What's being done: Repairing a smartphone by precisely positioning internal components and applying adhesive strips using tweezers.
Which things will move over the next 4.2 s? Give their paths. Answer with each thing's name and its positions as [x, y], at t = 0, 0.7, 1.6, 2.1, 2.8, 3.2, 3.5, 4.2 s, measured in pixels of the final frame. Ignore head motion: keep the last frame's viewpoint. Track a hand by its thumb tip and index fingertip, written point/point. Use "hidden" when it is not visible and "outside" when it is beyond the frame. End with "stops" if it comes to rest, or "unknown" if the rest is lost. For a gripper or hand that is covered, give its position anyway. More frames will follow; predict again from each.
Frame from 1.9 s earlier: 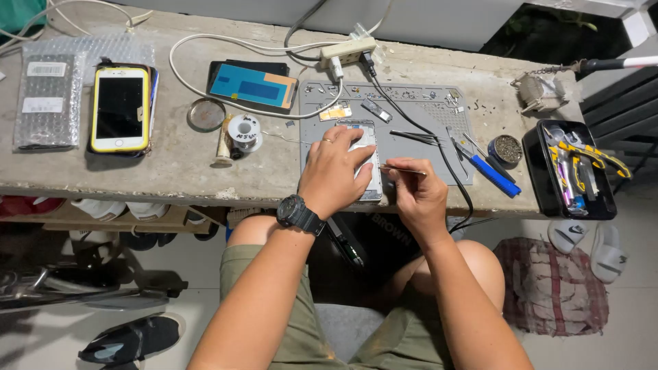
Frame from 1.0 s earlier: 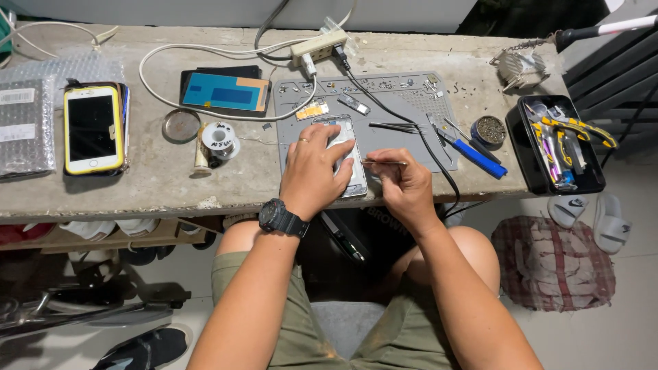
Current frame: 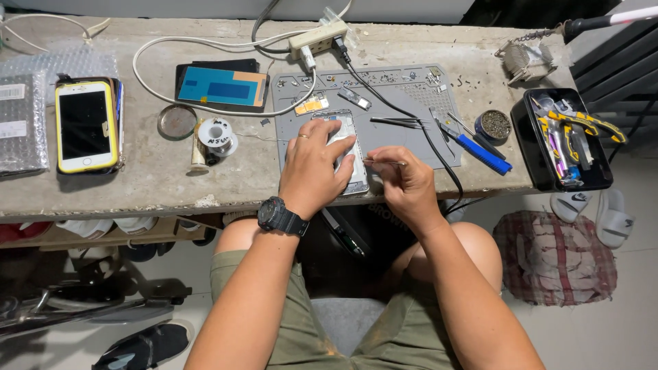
silver metal tweezers: [386, 161] [387, 158] [397, 150] [388, 157] [385, 159] [384, 159] [385, 154] [385, 154]
right hand: [376, 161]/[372, 161] [380, 158]/[381, 157] [382, 155]/[388, 148] [373, 158]/[377, 155] stops

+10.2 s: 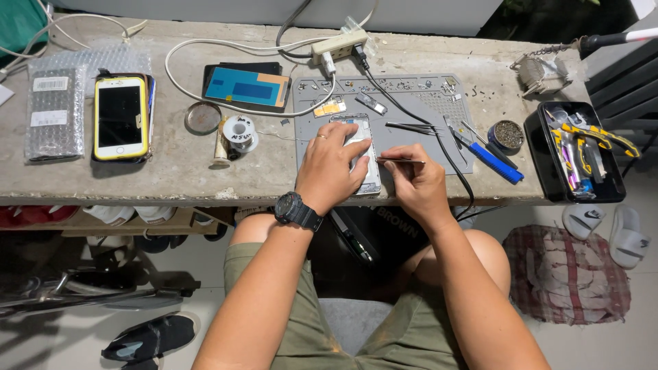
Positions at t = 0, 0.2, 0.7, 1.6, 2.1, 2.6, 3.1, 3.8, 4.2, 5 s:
right hand: [386, 159]/[386, 156] [384, 160]/[385, 157] [386, 161]/[385, 158] [386, 161]/[385, 159] [385, 162]/[382, 160] [385, 157]/[386, 156] [391, 156]/[389, 154] [392, 165]/[399, 158] [399, 168]/[388, 158] [398, 159]/[390, 160]

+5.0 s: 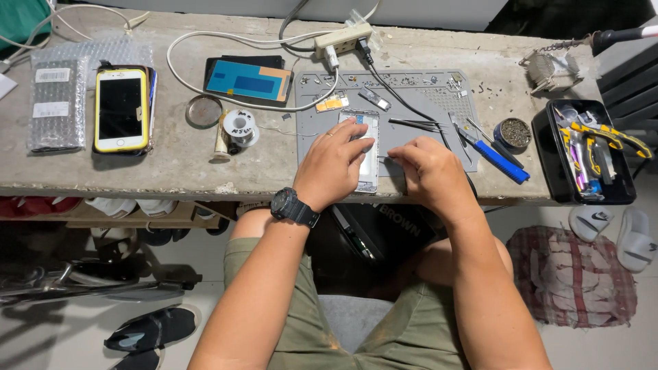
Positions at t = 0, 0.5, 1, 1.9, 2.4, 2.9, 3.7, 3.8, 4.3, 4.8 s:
silver metal tweezers: [393, 157] [393, 154] [393, 156] [394, 156] [395, 156] [395, 155] [384, 159] [382, 156] [412, 153] [379, 146]
thin white adhesive backing strip: hidden hidden hidden hidden hidden [386, 154] [370, 157] [368, 154] [366, 147] [364, 138]
left hand: [361, 155]/[373, 144] [361, 155]/[372, 145] [361, 155]/[372, 144] [361, 155]/[372, 144] [361, 155]/[372, 145] [361, 155]/[372, 145] [363, 157]/[365, 159] [356, 155]/[359, 157] [338, 140]/[337, 139] [356, 138]/[359, 136]
right hand: [401, 156]/[392, 157] [398, 156]/[389, 152] [400, 156]/[394, 154] [395, 161]/[393, 154] [396, 161]/[391, 154] [399, 159]/[393, 153] [384, 163]/[376, 156] [385, 161]/[377, 156] [418, 156]/[411, 151] [387, 150]/[374, 144]

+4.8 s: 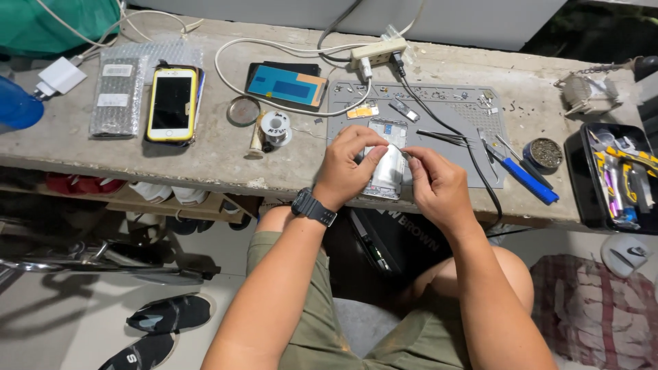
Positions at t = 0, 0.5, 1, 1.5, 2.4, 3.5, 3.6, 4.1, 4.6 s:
silver metal tweezers: [407, 154] [400, 154] [426, 159] [429, 156] [435, 170] stops
left hand: [385, 145]/[389, 144] [360, 137]/[365, 139] [345, 137]/[338, 134] [384, 153]/[383, 140] [403, 181]/[392, 160] stops
right hand: [414, 159]/[402, 152] [409, 160]/[400, 154] [424, 160]/[422, 151] [428, 164]/[424, 156] [416, 168]/[423, 161] stops

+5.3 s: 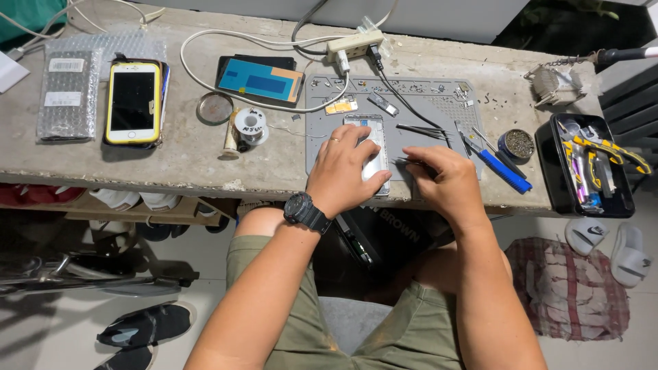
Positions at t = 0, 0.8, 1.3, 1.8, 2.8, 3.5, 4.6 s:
silver metal tweezers: [409, 160] [401, 161] [399, 159] [400, 156] [429, 157] [412, 159] [415, 159]
right hand: [408, 166]/[402, 155] [404, 162]/[398, 161] [404, 160]/[397, 159] [405, 156]/[399, 153] [426, 153]/[421, 145] [398, 159]/[405, 155] [397, 160]/[401, 155]

